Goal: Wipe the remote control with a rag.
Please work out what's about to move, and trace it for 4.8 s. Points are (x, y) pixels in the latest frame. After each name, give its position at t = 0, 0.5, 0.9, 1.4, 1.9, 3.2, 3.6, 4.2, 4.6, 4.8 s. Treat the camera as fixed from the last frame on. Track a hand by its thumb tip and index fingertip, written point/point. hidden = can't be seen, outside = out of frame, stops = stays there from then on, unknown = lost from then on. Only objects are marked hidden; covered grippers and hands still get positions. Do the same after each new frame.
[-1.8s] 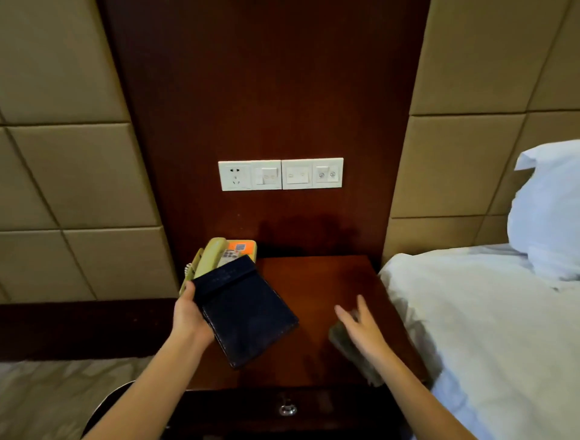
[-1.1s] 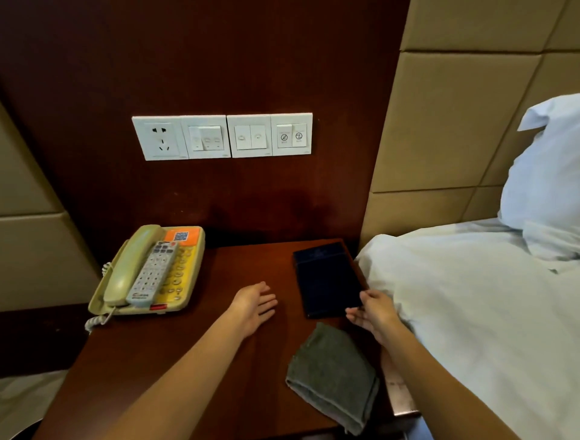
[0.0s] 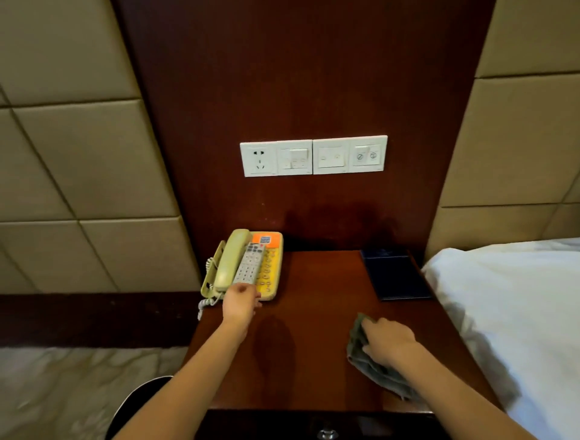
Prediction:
gray-green rag: (376, 357) (316, 318) (318, 318) (346, 310) (320, 211) (398, 122) (428, 85) (505, 52) (345, 157) (342, 144)
light gray remote control: (249, 265) (249, 265) (252, 264) (283, 254) (353, 202) (399, 211) (410, 192) (401, 215) (327, 259) (318, 248)
left hand: (250, 286)/(254, 288) (243, 275)/(233, 291) (262, 282)/(236, 282) (280, 274)/(270, 273) (327, 257)/(332, 235) (346, 246)/(369, 237) (364, 227)/(384, 220) (320, 266)/(362, 253) (299, 247)/(352, 254) (289, 238)/(350, 247)
right hand: (363, 342)/(364, 327) (311, 325)/(314, 301) (310, 325)/(314, 301) (356, 294)/(354, 293) (330, 248)/(304, 209) (402, 173)/(385, 134) (429, 130)/(420, 93) (525, 97)/(517, 42) (372, 205)/(344, 162) (358, 195)/(340, 155)

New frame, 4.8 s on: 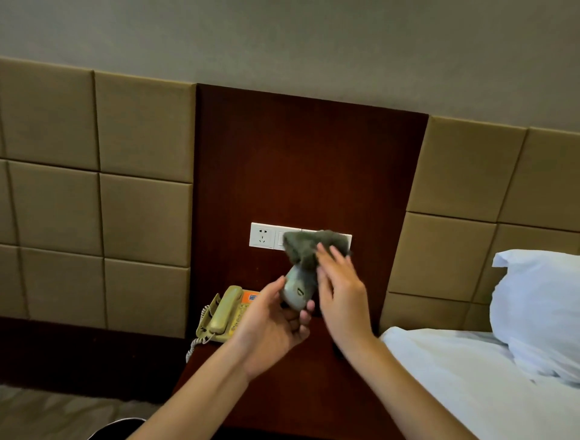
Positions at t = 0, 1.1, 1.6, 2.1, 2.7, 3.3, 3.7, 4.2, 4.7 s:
gray-green rag: (314, 249) (280, 270) (296, 243) (313, 240) (284, 268) (283, 266) (294, 259) (312, 241) (341, 240)
light gray remote control: (303, 279) (298, 255) (292, 245) (300, 264) (292, 255) (296, 261) (295, 262) (298, 280) (277, 277)
left hand: (291, 280)/(313, 287) (273, 273)/(295, 277) (272, 260)/(299, 267) (287, 265)/(307, 273) (286, 275)/(296, 263) (283, 274)/(294, 277) (278, 273)/(294, 276) (288, 281)/(304, 295) (261, 270)/(290, 275)
right hand: (318, 268)/(314, 251) (305, 285)/(289, 267) (306, 251)/(301, 229) (317, 257)/(317, 236) (292, 288)/(286, 261) (299, 275)/(285, 258) (294, 278)/(281, 260) (328, 238)/(322, 222) (357, 239)/(352, 223)

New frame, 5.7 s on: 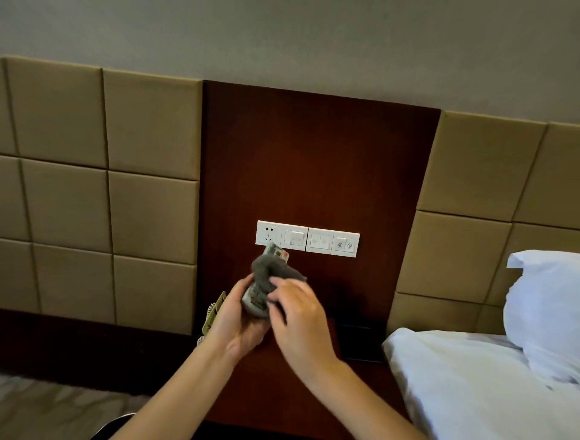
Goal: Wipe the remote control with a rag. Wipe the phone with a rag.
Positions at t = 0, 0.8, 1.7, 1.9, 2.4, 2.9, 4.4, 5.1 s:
gray-green rag: (275, 273) (351, 357) (347, 376) (345, 374) (330, 377) (293, 343) (227, 309) (281, 297)
light gray remote control: (266, 281) (305, 335) (331, 334) stops
yellow corded telephone: (217, 317) (217, 317) (217, 317) (217, 317) (217, 317) (217, 317) (241, 318) (241, 320)
left hand: (257, 276)/(278, 276) (294, 328)/(313, 333) (323, 334)/(322, 336) (325, 335)/(322, 337) (263, 309)/(263, 305) (210, 333)/(193, 332) (216, 325)/(210, 337) (209, 323)/(212, 334)
right hand: (267, 306)/(265, 302) (357, 346)/(354, 345) (347, 388)/(345, 360) (345, 383)/(344, 359) (332, 391)/(327, 363) (297, 337)/(298, 339) (219, 317)/(214, 306) (287, 289)/(284, 293)

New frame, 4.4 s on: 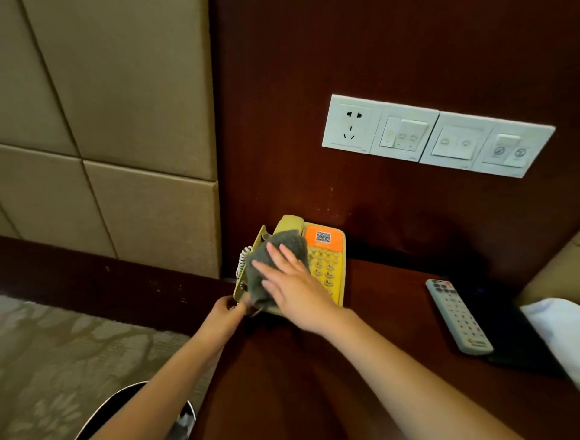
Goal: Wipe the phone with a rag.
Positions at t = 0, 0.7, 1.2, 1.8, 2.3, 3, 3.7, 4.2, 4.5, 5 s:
gray-green rag: (276, 263) (369, 245) (342, 297) (345, 294) (346, 306) (379, 279) (329, 258) (294, 258) (340, 279) (389, 293)
yellow corded telephone: (295, 269) (293, 272) (284, 270) (254, 273) (228, 276) (176, 268) (203, 260) (211, 259) (225, 257) (270, 270)
left hand: (258, 288)/(248, 299) (245, 284)/(250, 295) (256, 276)/(248, 284) (217, 269)/(222, 277) (180, 273)/(195, 284) (124, 273)/(141, 287) (159, 274)/(174, 263) (174, 268)/(190, 266) (187, 272)/(207, 267) (235, 261)/(226, 263)
right hand: (264, 277)/(253, 255) (383, 232)/(375, 239) (336, 286)/(326, 291) (323, 303)/(320, 280) (315, 315)/(311, 292) (357, 285)/(353, 267) (312, 264)/(308, 249) (272, 271)/(269, 253) (323, 295)/(320, 275) (307, 276)/(310, 274)

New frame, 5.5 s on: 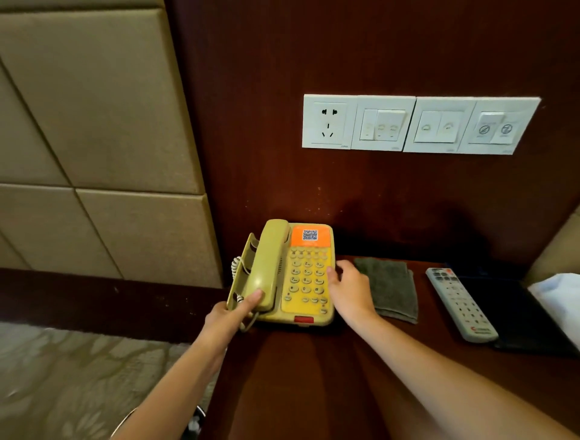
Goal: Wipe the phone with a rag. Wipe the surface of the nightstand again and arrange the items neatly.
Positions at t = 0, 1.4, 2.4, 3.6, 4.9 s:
gray-green rag: (386, 288) (374, 394) (256, 414) (383, 400) outside
left hand: (262, 291)/(253, 304) (408, 396)/(362, 351) (285, 426)/(264, 374) (429, 418)/(401, 362) outside
right hand: (331, 264)/(334, 261) outside/(498, 439) outside/(406, 404) (554, 437)/(527, 404) outside

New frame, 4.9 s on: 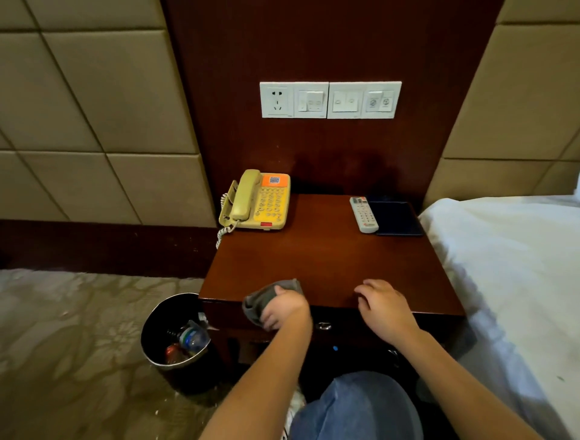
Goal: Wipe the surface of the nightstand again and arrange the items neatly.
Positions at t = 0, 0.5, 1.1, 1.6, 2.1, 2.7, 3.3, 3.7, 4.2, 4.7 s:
gray-green rag: (270, 300) (209, 274) (226, 239) (208, 290) (224, 256) (213, 279) (226, 245) (218, 267) (329, 283) (425, 257)
left hand: (277, 286)/(268, 320) (210, 270)/(204, 285) (234, 230)/(226, 240) (215, 282)/(217, 295) (234, 247)/(233, 257) (220, 270)/(222, 281) (236, 230)/(229, 244) (227, 257)/(226, 275) (358, 291)/(332, 276) (453, 282)/(448, 249)
right hand: (359, 294)/(352, 285) (297, 278)/(292, 262) (298, 276)/(297, 272) (299, 283)/(301, 274) (297, 279)/(298, 266) (298, 279)/(298, 267) (298, 280)/(298, 270) (297, 281)/(298, 270) (366, 268)/(361, 251) (466, 254)/(457, 245)

